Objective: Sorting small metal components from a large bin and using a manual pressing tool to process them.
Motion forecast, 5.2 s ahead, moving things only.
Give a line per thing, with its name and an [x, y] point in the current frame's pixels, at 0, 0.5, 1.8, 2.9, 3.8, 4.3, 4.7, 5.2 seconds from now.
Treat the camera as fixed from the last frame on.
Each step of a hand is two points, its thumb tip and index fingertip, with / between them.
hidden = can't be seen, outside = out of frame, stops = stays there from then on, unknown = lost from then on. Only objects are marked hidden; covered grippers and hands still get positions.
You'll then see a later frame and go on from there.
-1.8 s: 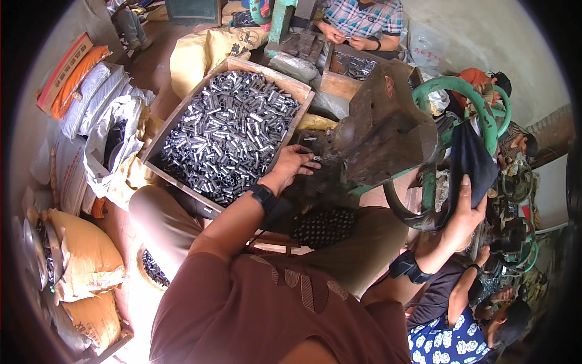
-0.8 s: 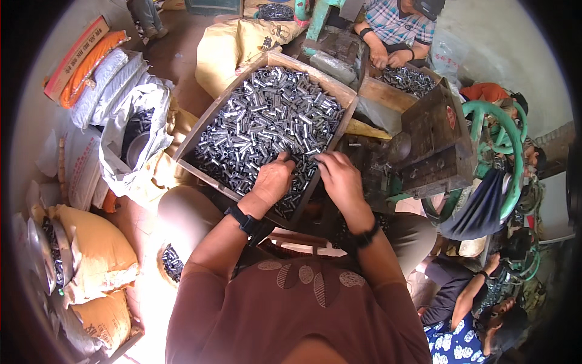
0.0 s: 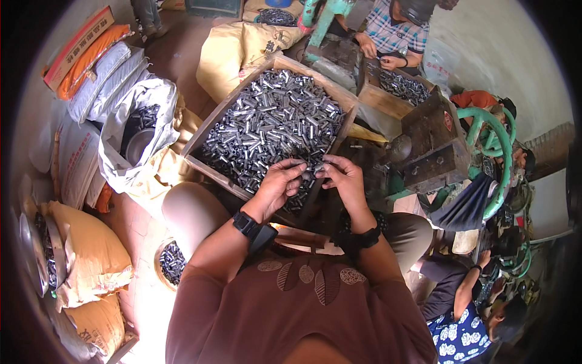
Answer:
small metal tube: hidden hidden hidden hidden [303, 152] [299, 159] [307, 162] [354, 190]
left hand: [303, 166]/[304, 164] [309, 172]/[310, 168] [309, 170]/[309, 170] [276, 156]/[275, 156] [302, 166]/[302, 164] [293, 159]/[294, 158] [291, 158]/[289, 156] [346, 188]/[348, 184]
right hand: [327, 164]/[325, 157] [330, 171]/[326, 168] [329, 172]/[326, 169] [289, 152]/[290, 144] [306, 159]/[306, 147] [301, 169]/[303, 149] [311, 169]/[309, 159] [363, 193]/[359, 190]

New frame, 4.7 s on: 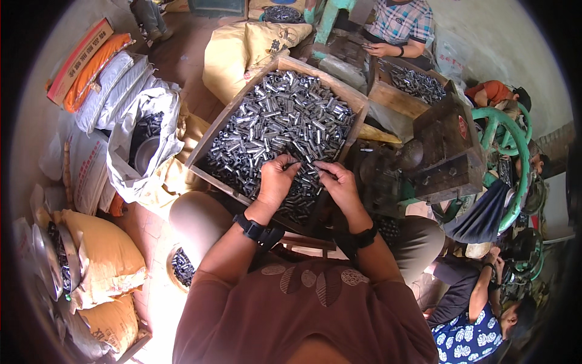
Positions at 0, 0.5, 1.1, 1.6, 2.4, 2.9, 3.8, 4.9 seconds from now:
dark cloth: [480, 216] [480, 216] [480, 216] [480, 216] [480, 216] [486, 203] [505, 192] [494, 200]
small metal tube: [314, 167] [363, 196] [384, 204] [374, 206] [355, 186] [363, 166] hidden hidden
left hand: [297, 164]/[295, 162] [354, 195]/[357, 190] [374, 203]/[377, 199] [365, 205]/[368, 201] [355, 185]/[353, 182] [358, 166]/[358, 162] [351, 164]/[349, 155] [366, 163]/[365, 157]
right hand: [318, 175]/[316, 165] [372, 200]/[368, 196] [391, 205]/[387, 201] [384, 208]/[380, 203] [439, 228]/[445, 222] [481, 212]/[493, 214] [503, 198]/[508, 195] [488, 209]/[494, 212]

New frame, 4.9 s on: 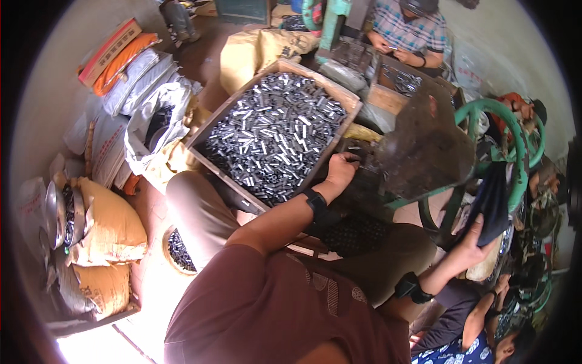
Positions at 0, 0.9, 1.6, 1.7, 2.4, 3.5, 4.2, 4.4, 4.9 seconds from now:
dark cloth: [489, 205] [466, 218] stops
small metal tube: hidden hidden hidden hidden hidden [282, 165] [341, 189] [362, 202] [367, 209]
left hand: [356, 163]/[356, 158] [280, 164]/[276, 154] [293, 169]/[293, 167] [293, 169]/[293, 167] [297, 184]/[298, 178] [267, 163]/[267, 161] [327, 188]/[327, 183] [351, 198]/[352, 193] [362, 208]/[363, 204]
right hand: [480, 214]/[490, 221] [292, 165]/[297, 161] [313, 174]/[313, 171] [313, 174]/[312, 171] [313, 180]/[313, 171] [286, 168]/[286, 162] [349, 189]/[348, 186] [372, 205]/[370, 200] [375, 212]/[373, 209]

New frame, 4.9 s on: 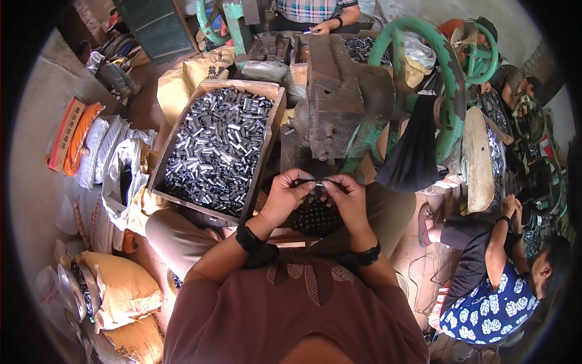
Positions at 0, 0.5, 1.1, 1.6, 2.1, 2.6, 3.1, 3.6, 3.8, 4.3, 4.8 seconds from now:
dark cloth: [414, 150] [414, 150] [444, 121] [436, 138] [451, 108] [450, 125] [412, 150] stops
small metal tube: [318, 184] [296, 164] [303, 147] [304, 146] hidden hidden hidden hidden hidden hidden hidden
left hand: [312, 185]/[312, 181] [290, 164]/[288, 162] [296, 148]/[296, 146] [304, 147]/[301, 144] [295, 148]/[296, 145] [301, 148]/[300, 144] [232, 182]/[227, 178] [230, 171]/[227, 166] [231, 167]/[230, 166] [229, 162]/[231, 164] [232, 167]/[234, 164]
right hand: [327, 183]/[325, 181] [407, 184]/[421, 175] [440, 125]/[461, 119] [427, 151]/[454, 151] [447, 109]/[464, 105] [440, 134]/[468, 141] [235, 163]/[233, 153] [239, 158]/[241, 151] [242, 152]/[243, 153] [246, 148]/[251, 150] [250, 155]/[252, 159]

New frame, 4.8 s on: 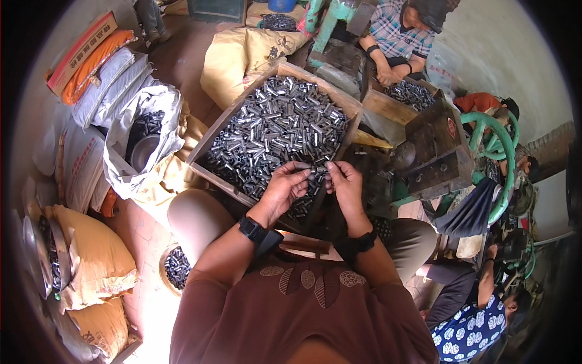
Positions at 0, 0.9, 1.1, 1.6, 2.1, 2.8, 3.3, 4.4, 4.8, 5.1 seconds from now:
dark cloth: [468, 211] [468, 211] [468, 211] [468, 211] [468, 211] [468, 211] [468, 211] [489, 188] [476, 200] [494, 185]
small metal tube: [319, 169] [336, 209] hidden hidden hidden hidden hidden hidden hidden hidden
small metal tube: hidden hidden hidden hidden [308, 162] [375, 206] [379, 212] [360, 170] [359, 168] hidden
left hand: [308, 170]/[309, 168] [330, 205]/[340, 200] [330, 205]/[342, 204] [290, 172]/[286, 169] [293, 166]/[292, 165] [366, 204]/[369, 200] [373, 210]/[372, 208] [357, 169]/[356, 167] [359, 170]/[355, 165] [347, 168]/[344, 158]
right hand: [329, 165]/[326, 168] [342, 212]/[336, 180] [339, 210]/[331, 177] [301, 172]/[307, 166] [313, 164]/[310, 159] [383, 204]/[378, 204] [387, 208]/[381, 209] [496, 195]/[495, 193] [472, 211]/[481, 213] [497, 191]/[499, 190]

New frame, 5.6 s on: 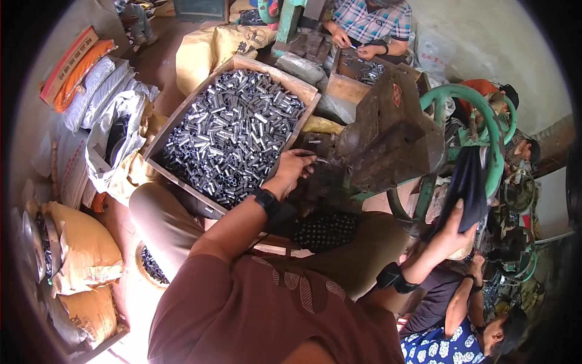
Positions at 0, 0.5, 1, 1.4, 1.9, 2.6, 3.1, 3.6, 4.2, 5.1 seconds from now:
dark cloth: [464, 189] [472, 173] [467, 187] [440, 206] stops
small metal tube: hidden hidden hidden hidden [258, 156] [264, 171] [266, 179] [216, 151] hidden hidden
left hand: [314, 157]/[314, 156] [320, 157]/[320, 156] [306, 160]/[306, 151] [245, 171]/[249, 164] [252, 160]/[246, 156] [254, 171]/[256, 167] [258, 182]/[259, 177] [200, 138]/[206, 139] [227, 164]/[221, 156] [247, 163]/[245, 161]
right hand: [462, 197]/[472, 198] [473, 185]/[480, 183] [465, 197]/[480, 203] [274, 169]/[268, 158] [264, 159]/[261, 151] [273, 173]/[273, 169] [276, 177]/[274, 167] [227, 158]/[229, 149] [245, 160]/[247, 151] [260, 150]/[264, 146]

